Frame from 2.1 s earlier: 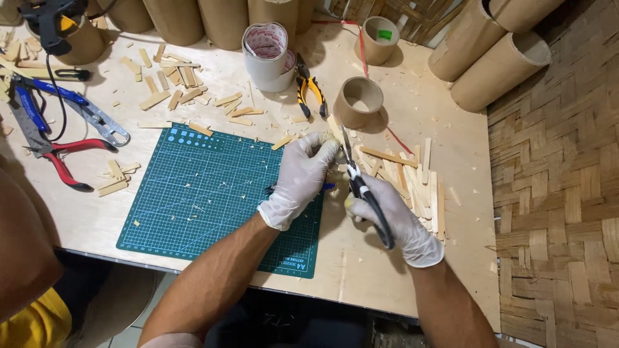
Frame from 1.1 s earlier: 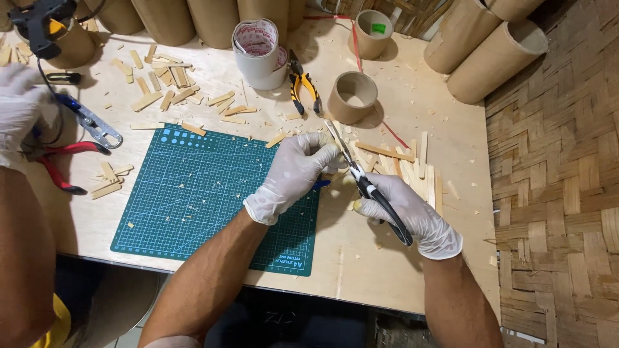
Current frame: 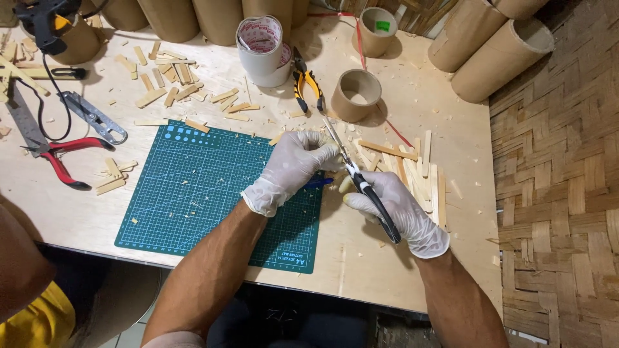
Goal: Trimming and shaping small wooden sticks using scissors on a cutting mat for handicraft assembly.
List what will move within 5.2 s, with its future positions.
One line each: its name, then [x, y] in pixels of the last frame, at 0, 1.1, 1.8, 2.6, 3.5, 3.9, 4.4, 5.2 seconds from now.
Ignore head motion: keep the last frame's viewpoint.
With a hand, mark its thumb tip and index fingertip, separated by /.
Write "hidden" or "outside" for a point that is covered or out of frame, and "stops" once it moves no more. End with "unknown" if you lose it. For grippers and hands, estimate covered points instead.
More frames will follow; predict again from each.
black and white scissors: [357, 177] [370, 173] [406, 148] [403, 145] [358, 173] stops
small wooden stick: [334, 137] [332, 120] [365, 155] [360, 158] [333, 128] [332, 128] [332, 129] [332, 135]
left hand: [350, 150]/[342, 158] [341, 133]/[339, 133] [369, 166]/[361, 158] [364, 154]/[358, 156] [333, 131]/[327, 139] [341, 131]/[333, 142] [340, 130]/[334, 141] [349, 135]/[339, 144]
right hand: [340, 199]/[355, 204] [355, 202]/[349, 199] [366, 166]/[383, 138] [362, 165]/[374, 144] [347, 196]/[345, 182] [348, 207]/[342, 186] [330, 196]/[336, 171] [334, 199]/[345, 176]

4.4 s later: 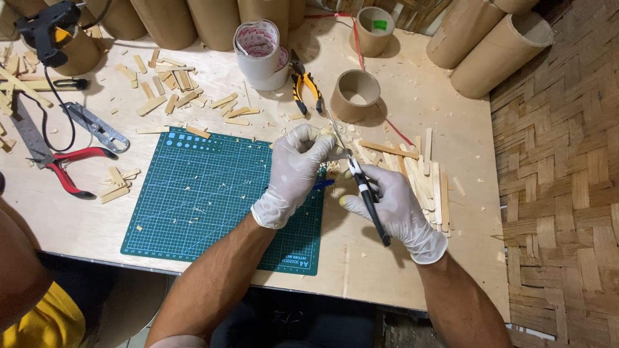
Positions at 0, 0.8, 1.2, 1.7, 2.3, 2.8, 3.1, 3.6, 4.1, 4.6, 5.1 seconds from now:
black and white scissors: [358, 175] [355, 176] [353, 175] [392, 162] [393, 158] [407, 147] [403, 149] [408, 148] [403, 145] [405, 141] [399, 145]
small wooden stick: [330, 131] [330, 137] [328, 132] [350, 159] [347, 159] [354, 152] [357, 155] [350, 147] [358, 153] stops
left hand: [338, 133]/[333, 143] [347, 137]/[338, 146] [335, 135]/[329, 142] [349, 147]/[343, 155] [343, 142]/[338, 152] [352, 146]/[348, 156] [359, 147]/[355, 156] [348, 142]/[344, 147] [359, 151]/[354, 150] [355, 149]/[350, 145] [357, 158]/[352, 150]
right hand: [330, 199]/[335, 173] [335, 201]/[345, 178] [330, 207]/[341, 179] [355, 170]/[381, 139] [352, 170]/[377, 136] [360, 165]/[380, 134] [360, 169]/[379, 137] [364, 173]/[376, 154] [363, 166]/[383, 138] stops

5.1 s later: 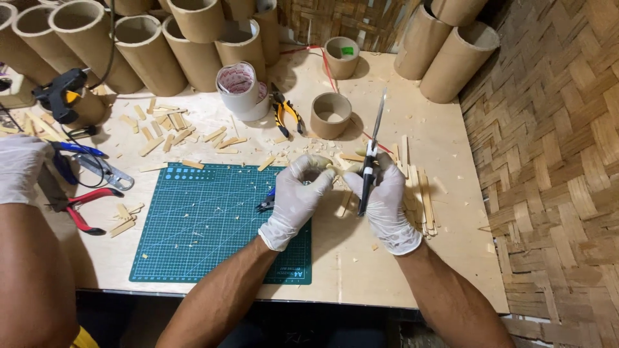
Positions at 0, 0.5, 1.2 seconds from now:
black and white scissors: [370, 155] [361, 163] [347, 162]
left hand: [333, 170]/[328, 164] [307, 153]/[300, 145] [118, 234]/[109, 239]
right hand: [342, 175]/[359, 148] [335, 177]/[350, 153] [332, 184]/[340, 167]

